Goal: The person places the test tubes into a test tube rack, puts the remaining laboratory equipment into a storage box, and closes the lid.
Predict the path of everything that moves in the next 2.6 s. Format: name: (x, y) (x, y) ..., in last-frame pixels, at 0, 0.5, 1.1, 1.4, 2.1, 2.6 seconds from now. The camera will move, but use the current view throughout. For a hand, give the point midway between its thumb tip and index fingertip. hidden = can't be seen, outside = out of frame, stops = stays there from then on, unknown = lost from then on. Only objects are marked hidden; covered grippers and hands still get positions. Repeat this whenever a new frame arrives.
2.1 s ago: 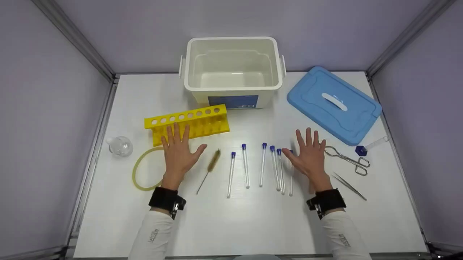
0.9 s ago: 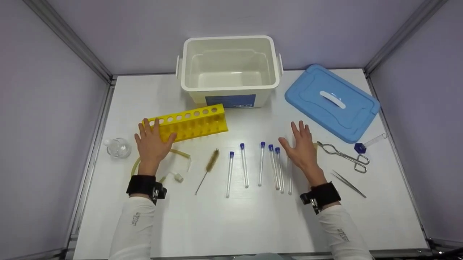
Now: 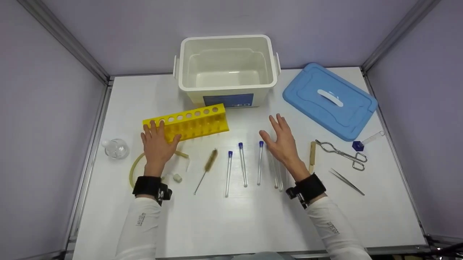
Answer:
yellow test tube rack: (190, 124) (196, 124) (205, 124) (211, 125) (222, 126) (229, 126)
right hand: (267, 123) (264, 122) (261, 123) (257, 123) (246, 125) (247, 121)

